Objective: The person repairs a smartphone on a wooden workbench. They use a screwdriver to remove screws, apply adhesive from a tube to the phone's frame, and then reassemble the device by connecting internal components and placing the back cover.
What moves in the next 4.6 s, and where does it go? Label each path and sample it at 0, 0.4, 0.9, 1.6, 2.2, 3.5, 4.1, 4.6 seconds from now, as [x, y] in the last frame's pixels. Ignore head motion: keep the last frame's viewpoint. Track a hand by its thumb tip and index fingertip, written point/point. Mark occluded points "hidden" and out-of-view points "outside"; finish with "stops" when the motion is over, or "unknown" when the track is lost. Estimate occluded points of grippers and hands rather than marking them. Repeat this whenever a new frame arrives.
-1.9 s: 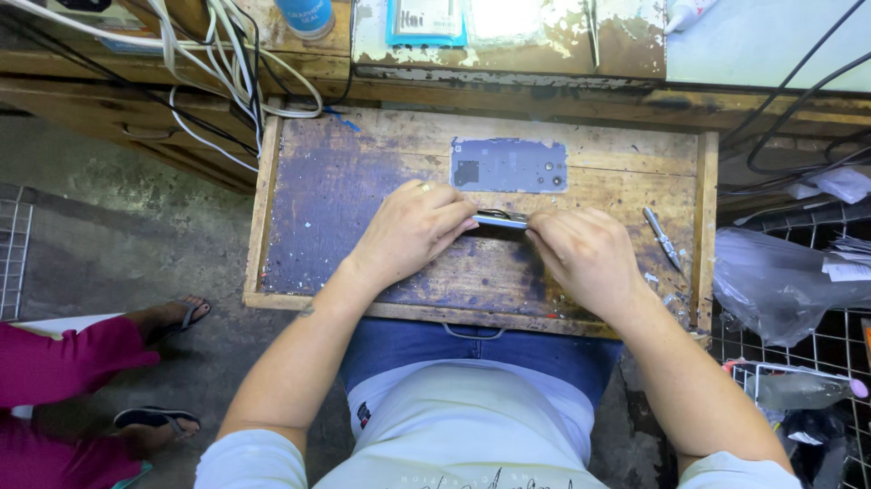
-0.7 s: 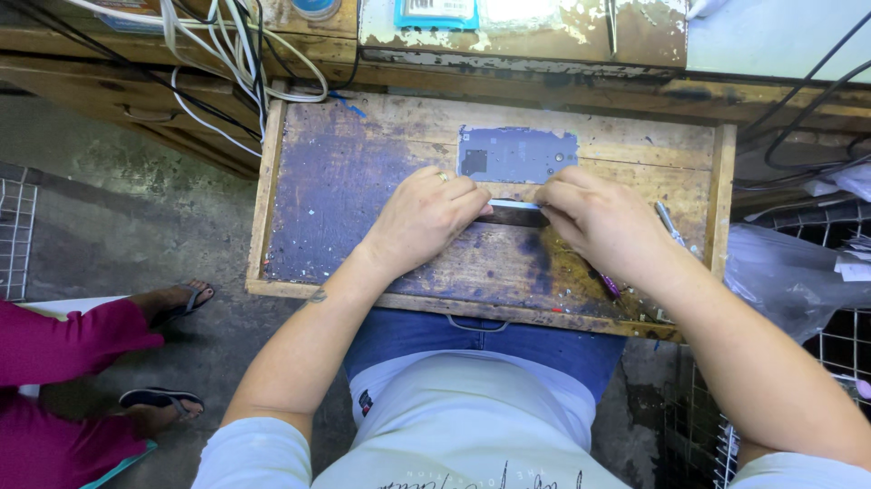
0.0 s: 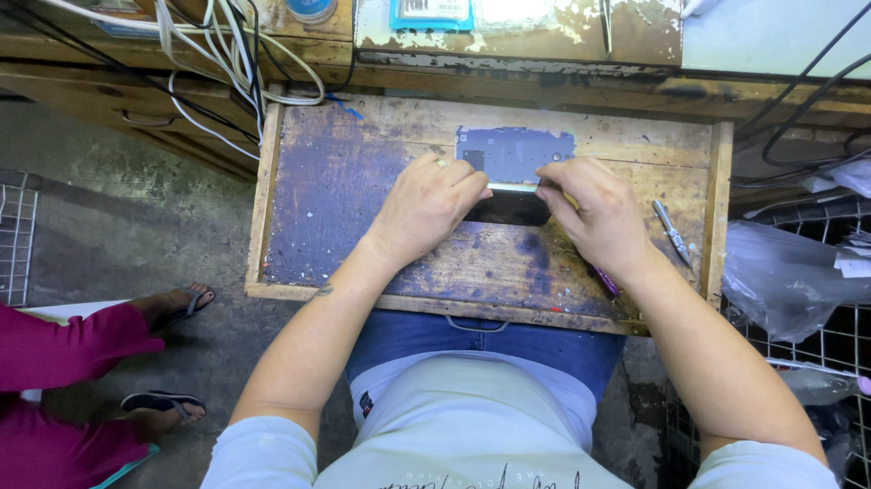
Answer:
smartphone with open back: [506, 202] [506, 199] [506, 202] [506, 215] [462, 188] [436, 148] [452, 154] [458, 161]
left hand: [487, 198]/[477, 191] [486, 196]/[475, 192] [486, 201]/[477, 192] [480, 224]/[477, 209] [486, 195]/[449, 156] [460, 154]/[416, 106] [481, 162]/[435, 109] [491, 169]/[443, 101]
right hand: [545, 190]/[545, 176] [546, 177]/[550, 165] [556, 131]/[560, 117] [549, 214]/[543, 196] [511, 243]/[510, 223] [539, 172]/[539, 167] [496, 229]/[487, 208] [490, 232]/[485, 217]

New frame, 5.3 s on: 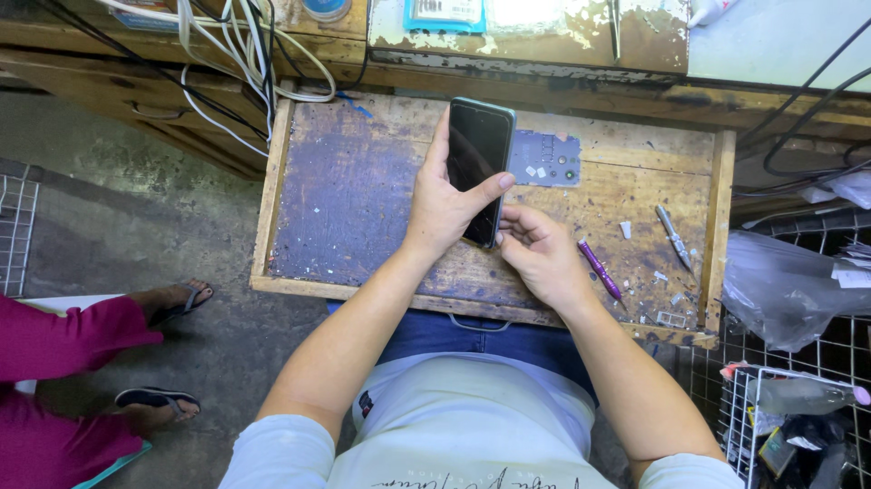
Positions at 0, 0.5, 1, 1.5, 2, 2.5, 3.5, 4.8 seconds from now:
smartphone with open back: [479, 168] [477, 171] [497, 193] [508, 192] [531, 210] [532, 230] [486, 180] [487, 163]
left hand: [509, 178]/[455, 101] [508, 174]/[451, 101] [523, 191]/[482, 119] [535, 217]/[488, 123] [540, 247]/[522, 148] [516, 262]/[541, 179] [512, 174]/[472, 143] [530, 183]/[474, 104]
right hand: [498, 235]/[489, 210] [494, 231]/[489, 203] [524, 188]/[530, 136] [552, 175]/[547, 151] [579, 224]/[560, 195] [567, 231]/[547, 189] [542, 247]/[542, 228] [523, 237]/[521, 206]

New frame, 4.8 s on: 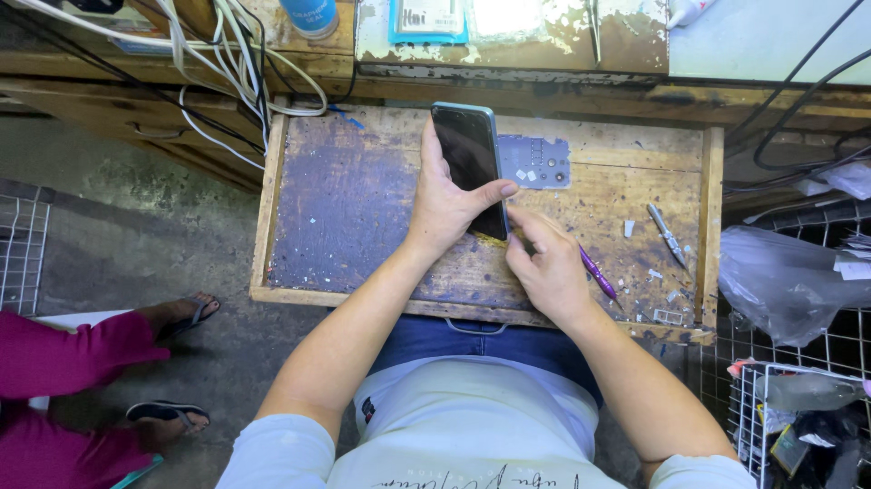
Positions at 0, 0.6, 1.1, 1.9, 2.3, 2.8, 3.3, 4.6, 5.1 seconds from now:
smartphone with open back: [472, 168] [473, 168] [474, 165] [488, 183] [498, 189] [504, 192] [518, 192] [521, 203] [532, 204]
left hand: [514, 186]/[456, 112] [515, 184]/[454, 105] [515, 182]/[455, 104] [517, 223]/[467, 116] [523, 229]/[475, 121] [524, 233]/[476, 122] [528, 241]/[489, 131] [535, 251]/[495, 137] [534, 258]/[503, 143]
right hand: [512, 239]/[508, 209] [514, 236]/[510, 207] [515, 229]/[512, 203] [531, 208]/[538, 162] [527, 196]/[533, 136] [543, 188]/[540, 148] [562, 197]/[554, 169] [566, 192]/[558, 167] [588, 207]/[560, 181]

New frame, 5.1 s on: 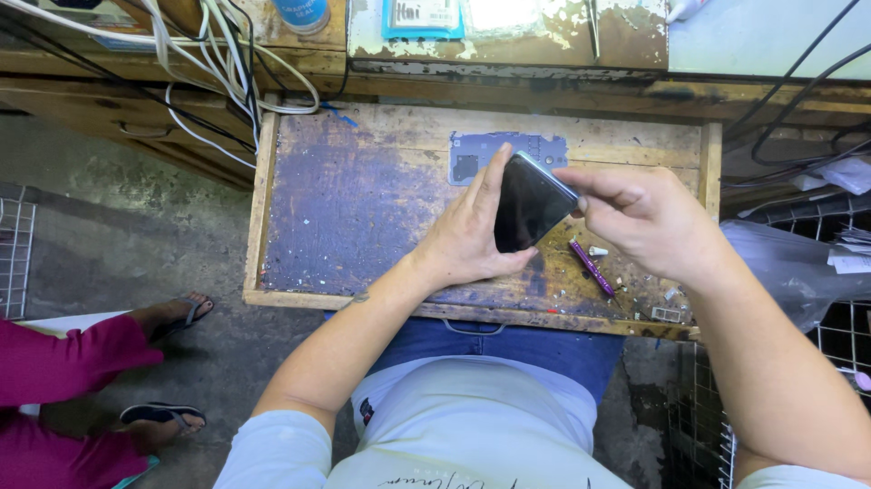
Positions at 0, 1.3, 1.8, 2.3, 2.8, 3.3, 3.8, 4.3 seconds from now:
smartphone with open back: [529, 205] [490, 203] [490, 201] [488, 196] [488, 193] [490, 201] stops
silver metal precision tool: [669, 235] [669, 235] [669, 235] [669, 235] [661, 218] [635, 196] [582, 174] [566, 176]
left hand: [532, 259]/[501, 144] [461, 183]/[532, 177] [460, 181]/[536, 175] [458, 179]/[530, 167] [458, 179]/[531, 169] [463, 185]/[533, 175] [464, 186]/[535, 178] [477, 201]/[527, 172]
right hand: [586, 207]/[557, 182] [543, 185]/[547, 143] [597, 255]/[602, 234] [607, 262]/[612, 240] [657, 225]/[663, 205] [638, 197]/[697, 185] [578, 182]/[626, 170] [583, 175]/[592, 181]

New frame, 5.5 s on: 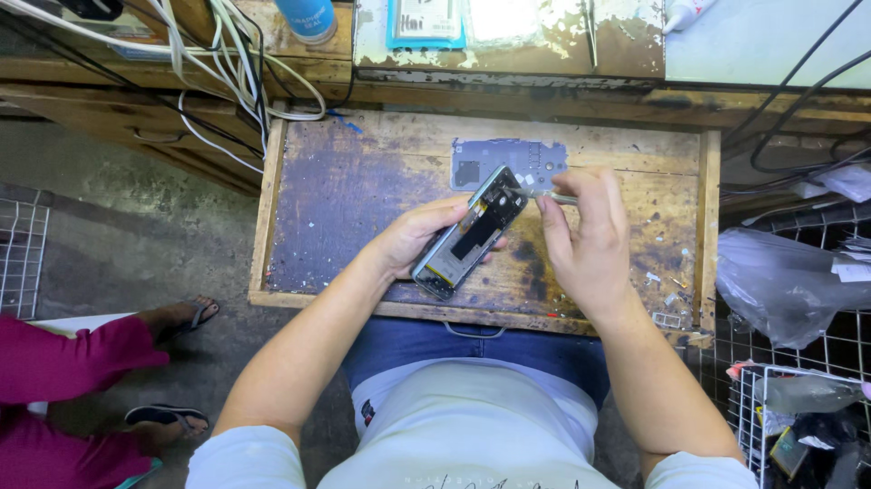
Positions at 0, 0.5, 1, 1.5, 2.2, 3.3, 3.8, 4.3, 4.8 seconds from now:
smartphone with open back: [471, 232] [474, 250] [482, 239] stops
silver metal precision tool: [559, 198] [560, 236] [555, 214] [545, 216] [568, 210] [561, 216] [546, 216] [548, 215] [600, 231]
left hand: [462, 202]/[499, 203] [487, 227]/[500, 224] [488, 279]/[511, 206] [493, 275]/[509, 204] [493, 272]/[503, 209] stops
right hand: [544, 197]/[558, 185] [541, 239]/[575, 227] [545, 221]/[561, 185] [542, 223]/[551, 186] [555, 222]/[584, 185] [551, 224]/[574, 190] [537, 223]/[548, 199] [536, 222]/[544, 192] [582, 241]/[603, 203]

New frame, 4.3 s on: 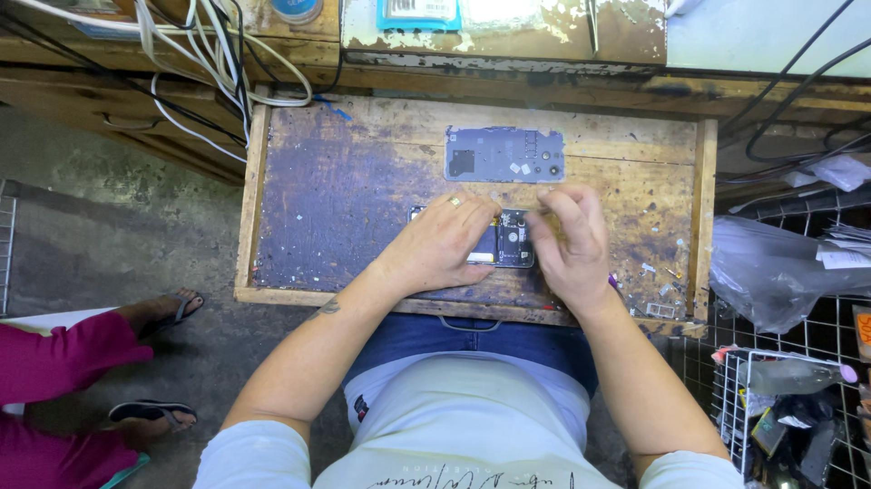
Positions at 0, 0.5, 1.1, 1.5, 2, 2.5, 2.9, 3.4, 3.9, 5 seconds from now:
smartphone with open back: [475, 238] [475, 235] [492, 230] [476, 230] [475, 232] [473, 234] [474, 232] [500, 225] [509, 239] [509, 230]
silver metal precision tool: [544, 212] [596, 228] [562, 254] [599, 232] [553, 252] [543, 253] [576, 255] [549, 257] [534, 250] hidden
left hand: [488, 272]/[497, 210] [487, 270]/[495, 211] [499, 264]/[495, 206] [493, 261]/[495, 203] [490, 262]/[496, 207] [489, 264]/[495, 208] [489, 264]/[495, 207] [511, 257]/[502, 196] [529, 237]/[537, 196] [505, 213]/[530, 155]
right hand: [532, 218]/[540, 188] [577, 237]/[599, 199] [537, 259]/[547, 211] [586, 238]/[592, 205] [570, 252]/[583, 239] [538, 261]/[551, 236] [560, 262]/[594, 234] [526, 262]/[557, 202] [504, 256]/[556, 170] [495, 251]/[562, 150]

